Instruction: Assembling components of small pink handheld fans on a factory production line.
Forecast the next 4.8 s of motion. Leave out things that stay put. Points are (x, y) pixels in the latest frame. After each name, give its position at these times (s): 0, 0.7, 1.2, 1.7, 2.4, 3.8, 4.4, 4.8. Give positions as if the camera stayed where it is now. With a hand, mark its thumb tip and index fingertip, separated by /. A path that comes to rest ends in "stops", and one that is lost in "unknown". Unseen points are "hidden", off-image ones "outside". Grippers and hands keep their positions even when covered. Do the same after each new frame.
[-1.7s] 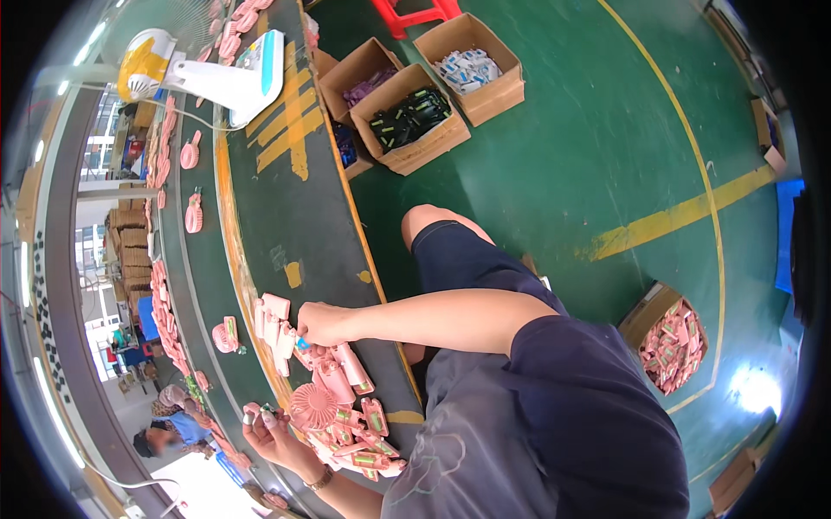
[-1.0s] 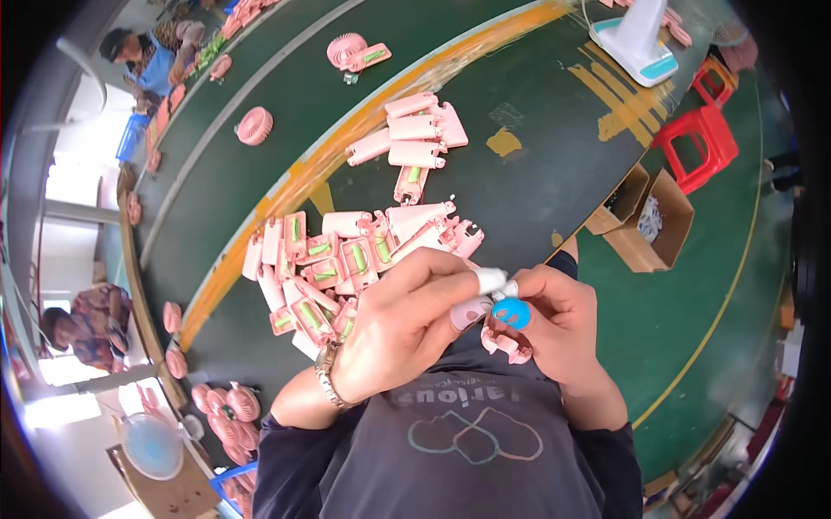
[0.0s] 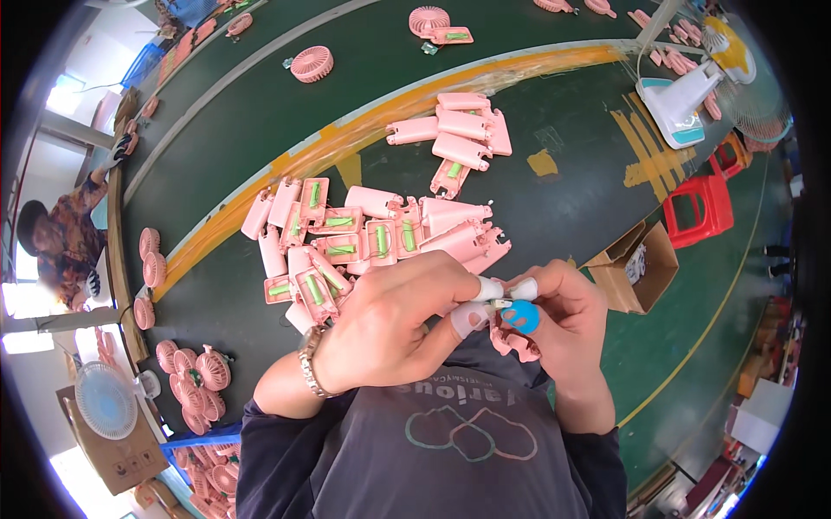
pink round fan head: hidden (339, 310) (204, 145) (296, 75) stops
pink handle casing with battery: (514, 340) (391, 298) (354, 172) (330, 82) stops
pink round fan head: (312, 64) (312, 64) (312, 64) (367, 30) (339, 212) (463, 304) (445, 321) (425, 338)
pink handle casing with battery: (497, 131) (497, 131) (497, 131) (504, 135) (541, 201) (491, 306) (481, 313) (473, 317)
left hand: (471, 308)/(477, 286) (302, 254)/(301, 249) (266, 108)/(266, 97) (313, 61)/(310, 53) (251, 229)/(235, 195) (453, 273)/(451, 246) (448, 283)/(445, 271) (431, 293)/(429, 287)
right hand: (514, 310)/(516, 297) (344, 253)/(340, 236) (504, 159)/(520, 132) (513, 164)/(521, 132) (555, 207)/(567, 185) (495, 273)/(493, 261) (487, 280)/(492, 268) (464, 282)/(464, 273)

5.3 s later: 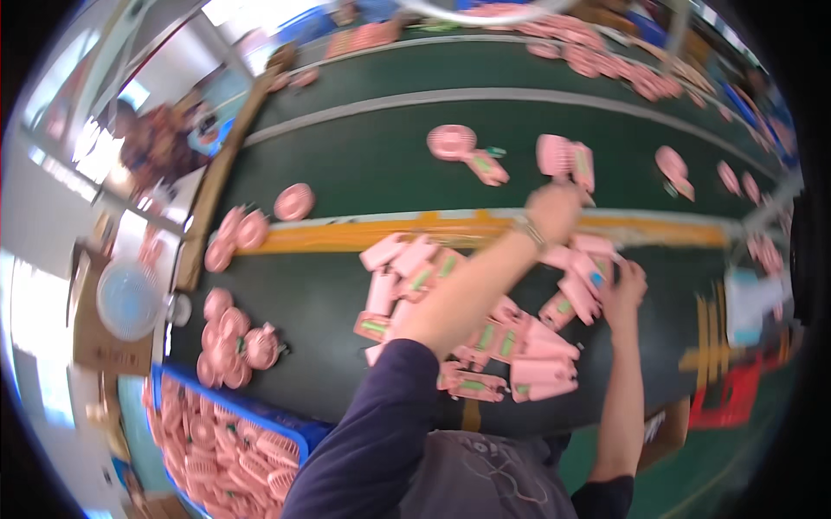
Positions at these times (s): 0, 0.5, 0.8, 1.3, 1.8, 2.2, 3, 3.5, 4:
pink round fan head: (554, 156) (602, 132) stops
pink handle casing with battery: (582, 166) (621, 153) stops
pink round fan head: (295, 201) (312, 197) (349, 266) (333, 291) (318, 275) (356, 216) (531, 447) (525, 451) (514, 441)
pink handle casing with battery: (591, 272) (598, 280) (638, 329) (631, 346) (594, 336) (560, 327) (508, 441) (512, 444) (521, 443)
left hand: (573, 210)/(578, 205) (326, 201)/(302, 181) (344, 293)/(360, 248) (353, 246)/(345, 241) (314, 231)/(313, 216) (353, 208)/(365, 197) (598, 465)/(616, 452) (583, 477)/(599, 465) (553, 453)/(561, 450)
right hand: (607, 278)/(619, 264) (595, 285)/(599, 273) (636, 338)/(640, 314) (638, 363)/(647, 346) (611, 340)/(632, 327) (628, 351)/(627, 343) (598, 484)/(611, 476) (592, 479)/(598, 479) (571, 457)/(577, 450)

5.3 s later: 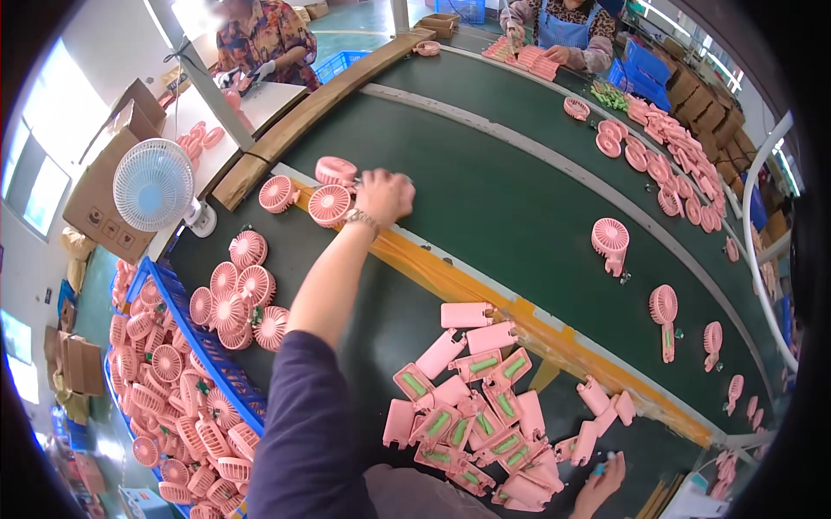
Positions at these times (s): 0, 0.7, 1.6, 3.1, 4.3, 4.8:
pink round fan head: hidden (391, 311) (456, 331) outside (670, 351) (670, 351)
pink handle casing with battery: hidden hidden (602, 487) outside (666, 369) (666, 369)
pink round fan head: (335, 170) (335, 170) (335, 170) (335, 170) (350, 186) (427, 273)
pink handle casing with battery: (626, 407) (626, 407) (626, 407) (626, 407) (591, 458) (592, 461)
left hand: (406, 210)/(407, 182) (421, 292)/(411, 276) (420, 258)/(430, 244) (531, 499)/(532, 498) (370, 220)/(369, 206) (461, 234)/(471, 222)
right hand: (603, 471)/(614, 461) (589, 478)/(597, 471) (572, 481)/(578, 475) (541, 497)/(550, 493) (601, 461)/(608, 456) (599, 464)/(605, 457)

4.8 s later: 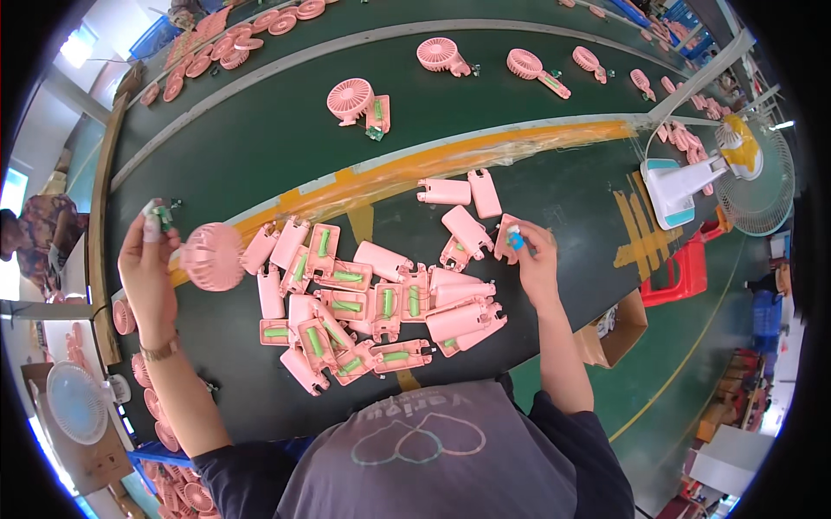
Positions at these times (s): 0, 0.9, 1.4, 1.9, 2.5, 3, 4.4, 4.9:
pink round fan head: (214, 256) (352, 269) (322, 261) (320, 298) (307, 261) (301, 241) (412, 91) (412, 91)
pink handle casing with battery: (509, 239) (433, 337) (423, 336) (397, 345) (376, 315) (327, 196) (443, 90) (443, 90)
pink round fan head: (137, 233) (137, 233) (137, 233) (137, 233) (137, 233) (137, 233) (284, 260) (303, 277)
pink handle casing with battery: (484, 192) (484, 192) (484, 192) (484, 192) (484, 192) (484, 192) (484, 192) (521, 243)
left hand: (154, 221)/(162, 205) (407, 308)/(417, 284) (384, 304)/(389, 280) (360, 324)/(360, 314) (317, 322)/(328, 311) (324, 183)/(324, 170) (252, 262)/(224, 219) (262, 259)/(253, 234)
right hand: (516, 236)/(516, 225) (440, 303)/(444, 291) (424, 301)/(429, 293) (395, 313)/(401, 300) (375, 310)/(373, 300) (402, 176)/(403, 159) (535, 275)/(532, 265) (514, 243)/(513, 233)

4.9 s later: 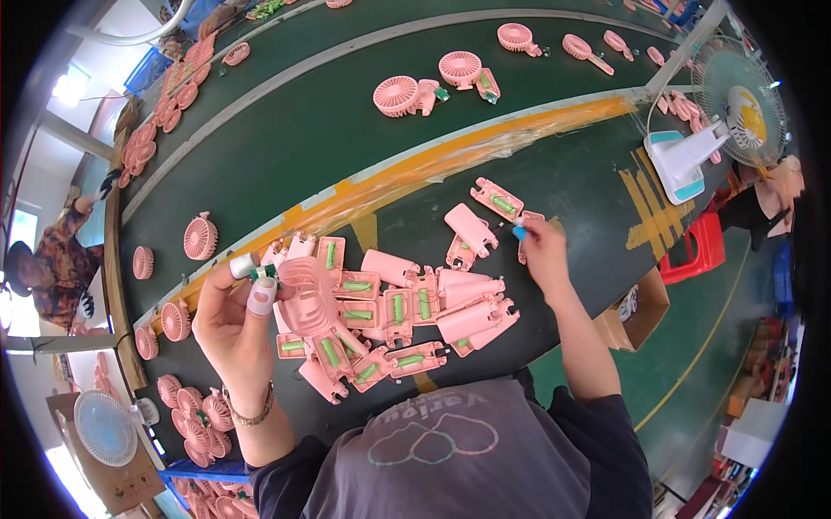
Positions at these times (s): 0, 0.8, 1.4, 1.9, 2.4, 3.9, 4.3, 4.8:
pink round fan head: (306, 295) (393, 358) (386, 361) (367, 315) (327, 120) (455, 85) stops
pink handle casing with battery: (530, 236) (441, 365) (436, 356) (421, 359) (362, 115) (483, 108) stops
pink handle casing with battery: (497, 199) (497, 199) (497, 199) (497, 199) (502, 200) hidden (457, 213) (490, 247)
left hand: (263, 282)/(252, 258) (411, 340)/(423, 318) (397, 327)/(398, 305) (383, 344)/(378, 337) (371, 152)/(372, 138) (195, 264)/(192, 257) (167, 261)/(185, 254) (307, 292)/(308, 263)
right hand: (524, 235)/(522, 226) (439, 331)/(440, 326) (434, 321)/(433, 312) (408, 328)/(411, 326) (508, 194)/(509, 178) (463, 199)/(473, 200) (465, 197)/(465, 195) (511, 203)/(500, 213)

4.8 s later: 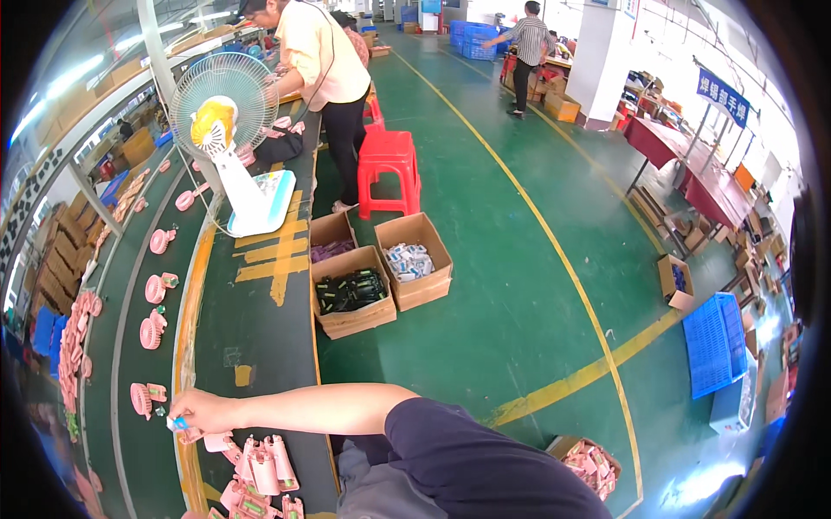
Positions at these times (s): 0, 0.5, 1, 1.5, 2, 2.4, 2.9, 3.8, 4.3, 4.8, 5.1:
pink round fan head: hidden outside (236, 518) (236, 516) (243, 517) (150, 465) (147, 436) stops
pink handle casing with battery: (213, 439) (252, 492) (257, 486) (254, 488) (248, 487) (152, 444) (155, 412) stops
pink round fan head: hidden hidden hidden hidden hidden hidden hidden outside (236, 515) stops
pink handle casing with battery: (212, 441) (212, 441) (212, 441) (212, 441) (212, 441) (231, 431) (270, 373) (249, 437) (240, 493) (238, 496) (236, 499)
left hand: outside (196, 513)/(189, 504) (223, 499)/(213, 492) (220, 504)/(212, 497) (201, 500)/(196, 493) (163, 458)/(158, 450) outside outside (209, 507)/(197, 500) (208, 515)/(196, 511) outside/(198, 518)
right hand: (177, 421)/(184, 428) (215, 482)/(213, 482) (221, 477)/(223, 475) (221, 486)/(218, 478) (206, 476)/(200, 473) (232, 438)/(212, 419) (255, 370)/(249, 356) (223, 436)/(222, 437) (214, 493)/(211, 488) (211, 502)/(206, 497) (207, 506)/(205, 498)

